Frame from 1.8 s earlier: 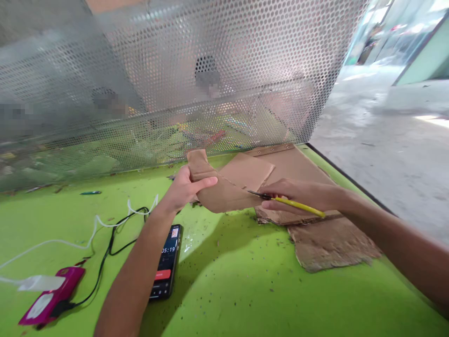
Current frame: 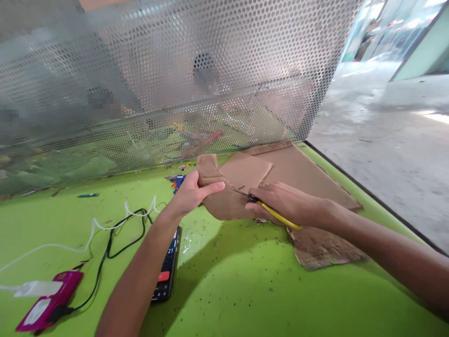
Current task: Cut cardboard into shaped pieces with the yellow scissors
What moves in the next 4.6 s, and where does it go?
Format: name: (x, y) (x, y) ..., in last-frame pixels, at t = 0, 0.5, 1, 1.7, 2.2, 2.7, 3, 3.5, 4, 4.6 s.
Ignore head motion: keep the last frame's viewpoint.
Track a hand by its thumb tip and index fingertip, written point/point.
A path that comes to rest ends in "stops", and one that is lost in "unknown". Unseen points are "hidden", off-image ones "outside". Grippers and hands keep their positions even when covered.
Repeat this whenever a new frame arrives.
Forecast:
yellow-handled scissors: (262, 204) (259, 205) (256, 200) (255, 200) (256, 196) (254, 197) (252, 200) (258, 204) stops
curved, pointed cardboard piece: (224, 198) (225, 197) (222, 189) (224, 189) (223, 187) (225, 190) (226, 192) (226, 193) (227, 196) (229, 199)
left hand: (226, 185)/(218, 176) (228, 185)/(221, 177) (226, 179)/(218, 172) (229, 178)/(223, 174) (221, 169)/(218, 170) (223, 171)/(222, 174) (223, 172)/(223, 174) (223, 170)/(222, 173) (219, 168)/(215, 184) (222, 171)/(221, 181)
right hand: (246, 206)/(256, 208) (244, 205)/(252, 202) (245, 200)/(257, 192) (244, 197)/(254, 191) (244, 195)/(256, 187) (242, 198)/(256, 192) (241, 201)/(252, 195) (244, 201)/(254, 196) (240, 203)/(251, 198) (242, 203)/(251, 201)

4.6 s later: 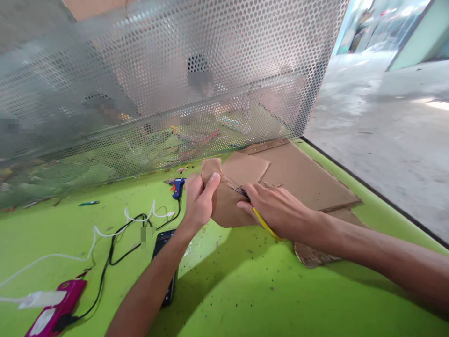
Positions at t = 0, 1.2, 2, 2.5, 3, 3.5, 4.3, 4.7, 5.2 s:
yellow-handled scissors: (252, 206) (255, 205) (276, 172) (274, 179) (273, 193) (269, 194) (269, 198) stops
curved, pointed cardboard piece: (226, 200) (230, 204) (232, 197) (200, 170) (214, 182) (220, 183) (223, 186) stops
left hand: (217, 174)/(217, 183) (224, 174)/(230, 182) (241, 199)/(236, 190) (196, 166)/(193, 164) (213, 177)/(212, 173) (220, 177)/(219, 173) (226, 181)/(224, 178) stops
right hand: (239, 204)/(248, 201) (238, 201)/(247, 201) (253, 164)/(263, 175) (256, 187)/(269, 194) (260, 205)/(257, 197) (255, 210)/(256, 202) (261, 218)/(258, 204) (262, 220)/(272, 210) (261, 221)/(268, 213)

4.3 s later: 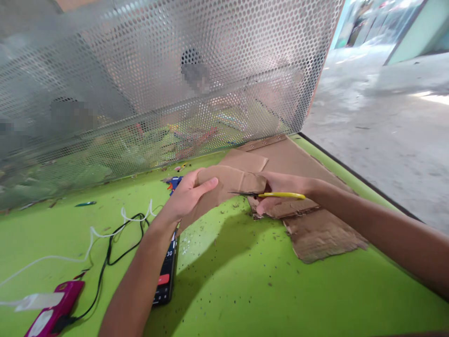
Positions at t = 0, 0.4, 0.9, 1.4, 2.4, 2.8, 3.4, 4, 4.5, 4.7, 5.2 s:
yellow-handled scissors: (266, 195) (266, 196) (267, 197) (267, 197) (267, 199) (266, 200) (260, 188) (263, 177) (261, 176) (260, 182) (260, 180)
curved, pointed cardboard piece: (219, 184) (221, 186) (221, 186) (222, 187) (224, 188) (224, 188) (203, 164) (235, 187) (221, 191) (209, 183) (187, 180)
left hand: (222, 179)/(221, 175) (224, 180)/(224, 176) (223, 180)/(223, 175) (224, 182)/(225, 177) (225, 182)/(226, 179) (226, 182)/(226, 178) (200, 166)/(191, 161) (237, 197)/(230, 175) (223, 182)/(214, 172) (210, 172)/(201, 165) (182, 164)/(173, 161)
right hand: (258, 216)/(255, 202) (259, 217)/(269, 207) (258, 219)/(265, 210) (259, 221)/(260, 207) (257, 220)/(261, 210) (258, 221)/(261, 209) (246, 200)/(248, 194) (240, 180)/(246, 179) (242, 179)/(248, 182) (243, 186)/(257, 189) (244, 185)/(250, 185)

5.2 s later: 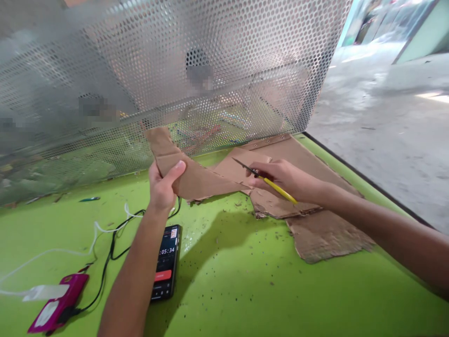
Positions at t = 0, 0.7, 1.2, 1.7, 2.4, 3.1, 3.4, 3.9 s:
yellow-handled scissors: (264, 179) (267, 186) (267, 183) (272, 183) (267, 189) (262, 199) stops
curved, pointed cardboard piece: (191, 177) (185, 175) (189, 176) (190, 178) (199, 182) (204, 183) (203, 183) (199, 182)
left hand: (186, 161)/(177, 158) (179, 159)/(168, 156) (183, 159)/(174, 156) (183, 159)/(175, 158) (197, 164)/(187, 159) (201, 166)/(194, 160) (201, 166)/(194, 161) (196, 164)/(190, 160)
right hand: (247, 184)/(253, 183) (248, 189)/(259, 190) (248, 189)/(250, 192) (254, 192)/(256, 195) (250, 199)/(254, 201) (244, 203)/(251, 201) stops

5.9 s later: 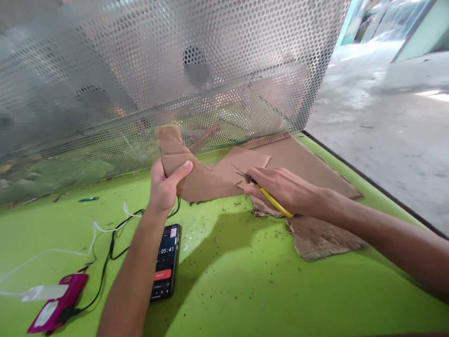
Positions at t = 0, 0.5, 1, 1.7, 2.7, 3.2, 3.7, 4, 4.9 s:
yellow-handled scissors: (262, 191) (257, 202) stops
curved, pointed cardboard piece: (195, 179) (200, 181) (198, 181) (201, 181) stops
left hand: (192, 162)/(183, 158) (199, 165)/(191, 159) (196, 165)/(187, 159) (198, 165)/(190, 160) stops
right hand: (244, 188)/(253, 188) (238, 202)/(248, 197) stops

